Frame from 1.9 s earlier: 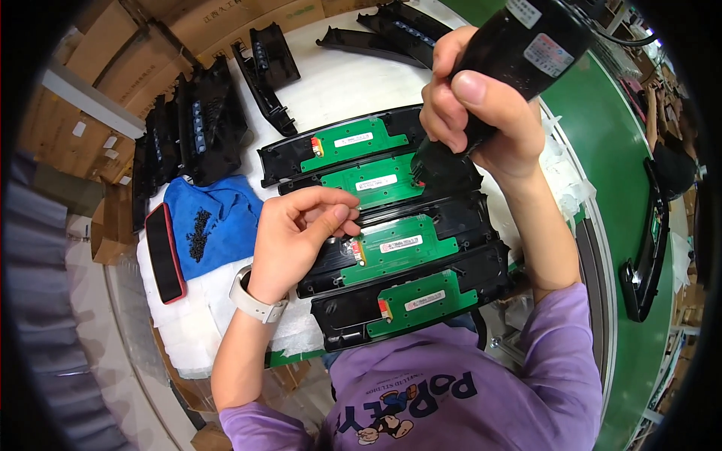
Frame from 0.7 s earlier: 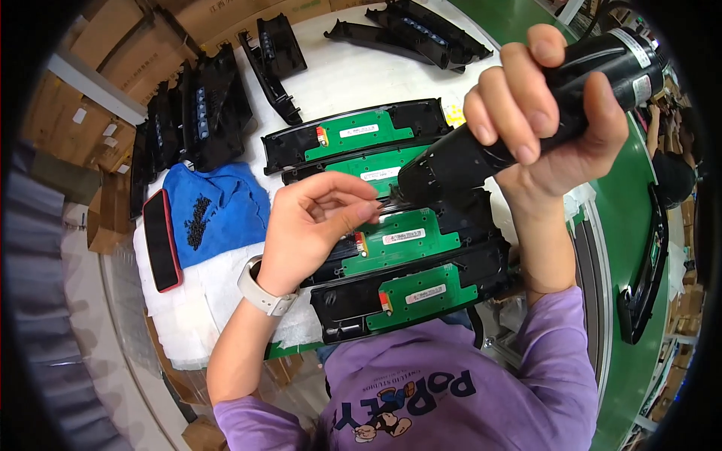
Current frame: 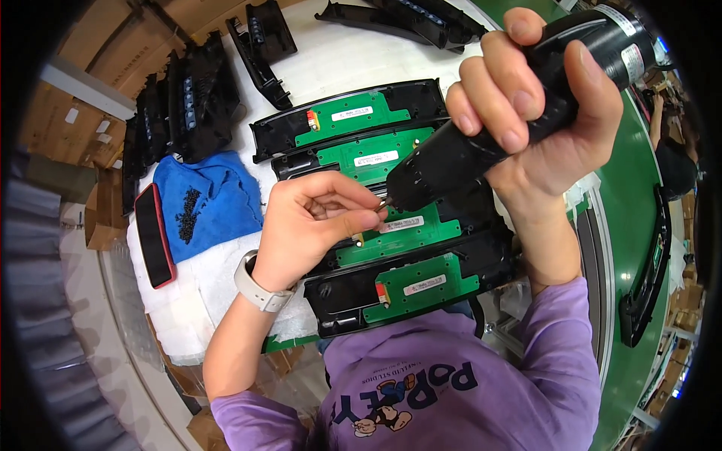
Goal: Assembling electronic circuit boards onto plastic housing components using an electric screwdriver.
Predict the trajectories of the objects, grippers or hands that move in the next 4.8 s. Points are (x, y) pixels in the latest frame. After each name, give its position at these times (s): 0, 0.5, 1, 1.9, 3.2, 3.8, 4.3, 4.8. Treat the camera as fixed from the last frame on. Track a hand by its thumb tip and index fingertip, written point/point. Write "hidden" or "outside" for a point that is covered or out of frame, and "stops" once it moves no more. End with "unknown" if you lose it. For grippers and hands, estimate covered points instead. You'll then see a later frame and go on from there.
black electric screwdriver: (519, 110) (539, 101) (526, 93) (538, 123) (465, 97) (543, 102) (530, 132) (505, 142)
left hand: (374, 216)/(371, 202) (359, 189)/(367, 185) (373, 212)/(377, 200) (367, 205)/(372, 193) (187, 201)/(182, 200) (318, 190)/(325, 189) (344, 203)/(352, 202) (333, 201)/(348, 201)
right hand: (597, 59)/(515, 15) (592, 83)/(494, 49) (468, 119)/(445, 94) (630, 94)/(571, 39) (367, 199)/(368, 140) (514, 161)/(427, 91) (640, 105)/(566, 31) (626, 101)/(556, 45)

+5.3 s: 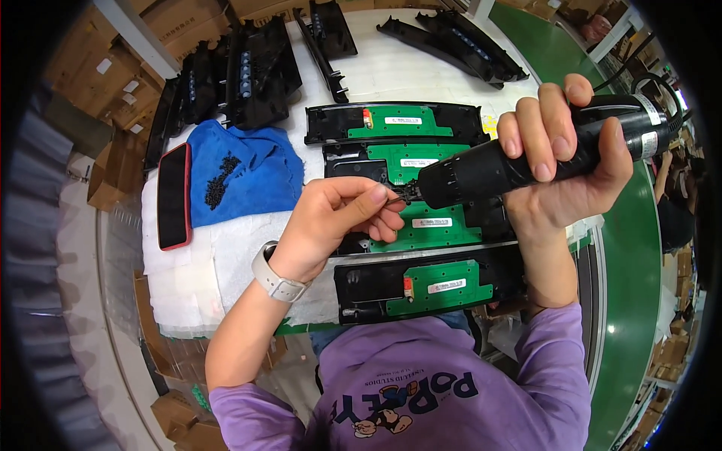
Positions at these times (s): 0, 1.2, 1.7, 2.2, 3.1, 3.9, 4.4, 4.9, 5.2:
black electric screwdriver: (541, 153) (545, 162) (513, 126) (476, 124) (526, 137) (532, 152) (527, 171) (536, 169) (506, 154)
left hand: (381, 189)/(394, 201) (390, 222)/(396, 213) (376, 210)/(379, 205) (379, 204)/(385, 192) (385, 208)/(391, 192) (389, 217)/(394, 208) (390, 220)/(393, 211) (387, 232)/(393, 211) (387, 222)/(387, 216)
right hand: (622, 131)/(576, 86) (623, 148)/(574, 102) (539, 104)/(478, 78) (473, 136)/(429, 102) (620, 112)/(565, 69) (626, 137)/(577, 87) (609, 187)/(562, 119) (624, 198)/(584, 123) (545, 195)/(478, 129)

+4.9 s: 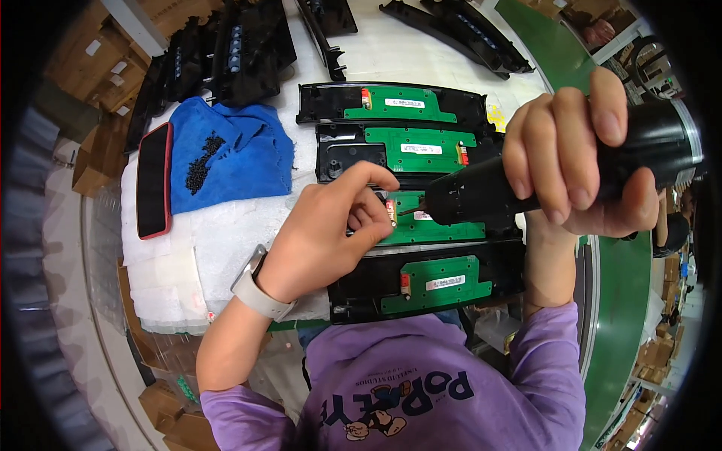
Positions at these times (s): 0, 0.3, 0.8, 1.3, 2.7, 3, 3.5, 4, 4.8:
black electric screwdriver: (570, 169) (562, 152) (566, 160) (560, 155) (591, 177) (601, 189) (592, 200) (540, 125) (544, 132)
left hand: (385, 223)/(392, 200) (385, 212)/(385, 204) (388, 206)/(390, 205) (394, 217)/(398, 207) (398, 241)/(403, 215) (398, 240)/(401, 216) (400, 232)/(398, 216) (352, 180)/(350, 135) (303, 175)/(319, 160)
right hand: (656, 213)/(625, 128) (594, 204)/(518, 116) (573, 212)/(514, 128) (661, 161)/(625, 104) (621, 201)/(584, 142) (602, 243)/(584, 169) (576, 276)/(561, 193) (533, 128)/(546, 99) (523, 173)/(501, 132)

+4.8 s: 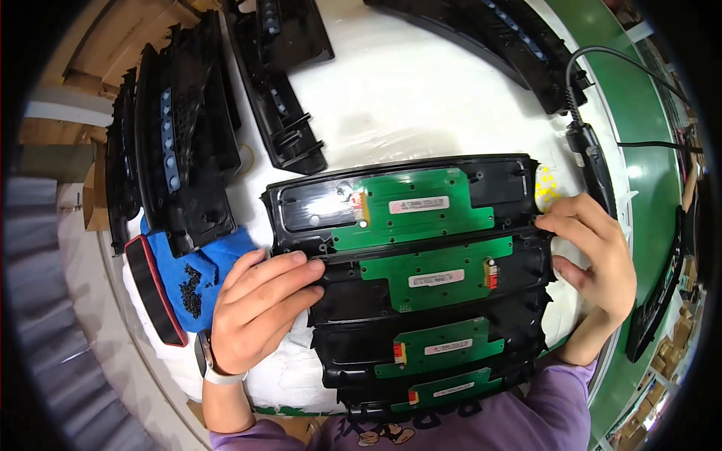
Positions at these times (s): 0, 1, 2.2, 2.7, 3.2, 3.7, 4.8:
black electric screwdriver: (594, 169) (594, 169) (594, 169) (594, 169) (597, 171) (597, 164) (658, 264)
black plastic housing with green circuit board: (431, 280) (432, 250) (405, 203) (406, 219) (391, 213) stops
black plastic housing with green circuit board: (434, 347) (434, 347) (434, 347) (423, 305) (404, 277) (401, 316) (401, 316)
black plastic housing with green circuit board: (440, 391) (440, 391) (440, 391) (446, 370) (437, 346) (429, 372) (429, 372)
left hand: (300, 305)/(313, 292) (311, 298)/(297, 297) (387, 400)/(376, 353) (410, 399)/(443, 358) (407, 374)/(431, 339) (192, 276)/(177, 267) (245, 312)/(271, 306)
right hand: (563, 263)/(549, 223) (561, 204)/(566, 235) (525, 225)/(534, 169) (539, 222)/(543, 186) (596, 194)/(606, 164) (602, 186)/(617, 158) unknown

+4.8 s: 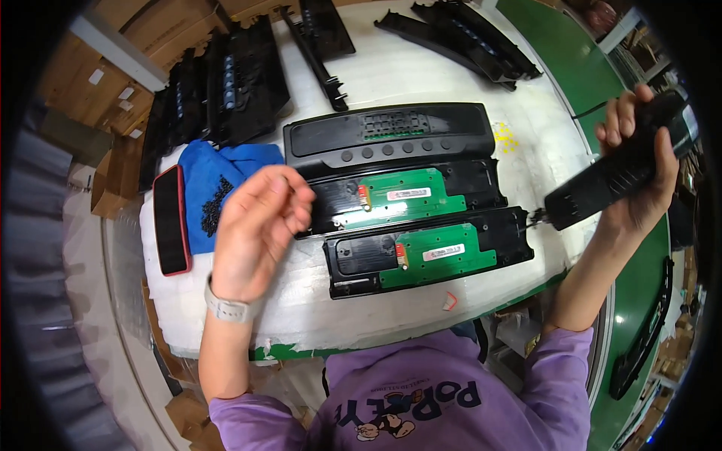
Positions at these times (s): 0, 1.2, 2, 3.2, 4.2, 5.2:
black electric screwdriver: (615, 171) (559, 223) (645, 182) (506, 193) (539, 185) (526, 218)
left hand: (278, 179)/(298, 179) (384, 278)/(389, 267) (364, 262)/(368, 257) (334, 206)/(338, 199) (366, 244)/(375, 240) (330, 209)/(345, 205)
right hand: (665, 138)/(626, 81) (698, 230)/(610, 130) (662, 194)/(577, 118) (565, 273)/(480, 150) (674, 187)/(616, 111) (595, 300)/(516, 172)

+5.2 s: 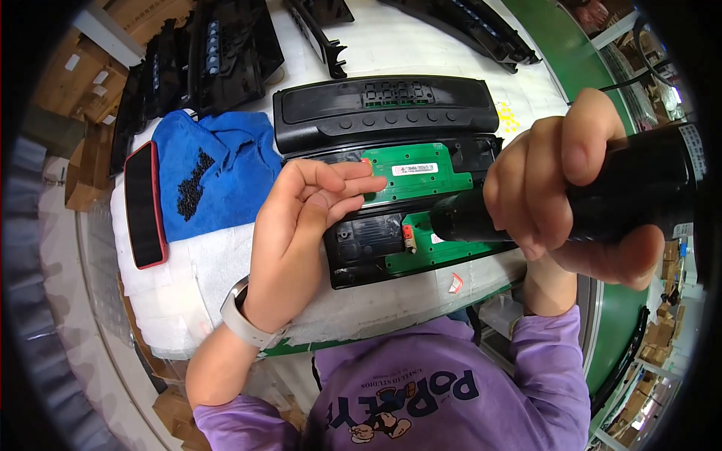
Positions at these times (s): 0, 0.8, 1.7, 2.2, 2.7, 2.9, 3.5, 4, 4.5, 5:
black electric screwdriver: (581, 197) (587, 209) (602, 181) (606, 173) (600, 183) (608, 194) (596, 180) (587, 171) (616, 181) (605, 222)
left hand: (330, 184)/(347, 180) (363, 199)/(356, 194) (401, 264)/(398, 249) (365, 220)/(365, 183) (363, 220)/(368, 198) (366, 217)/(372, 197) (186, 189)/(172, 176) (199, 178)/(193, 174) (226, 151)/(227, 152) (378, 215)/(395, 225)
right hand: (648, 281)/(573, 148) (627, 251)/(515, 124) unknown

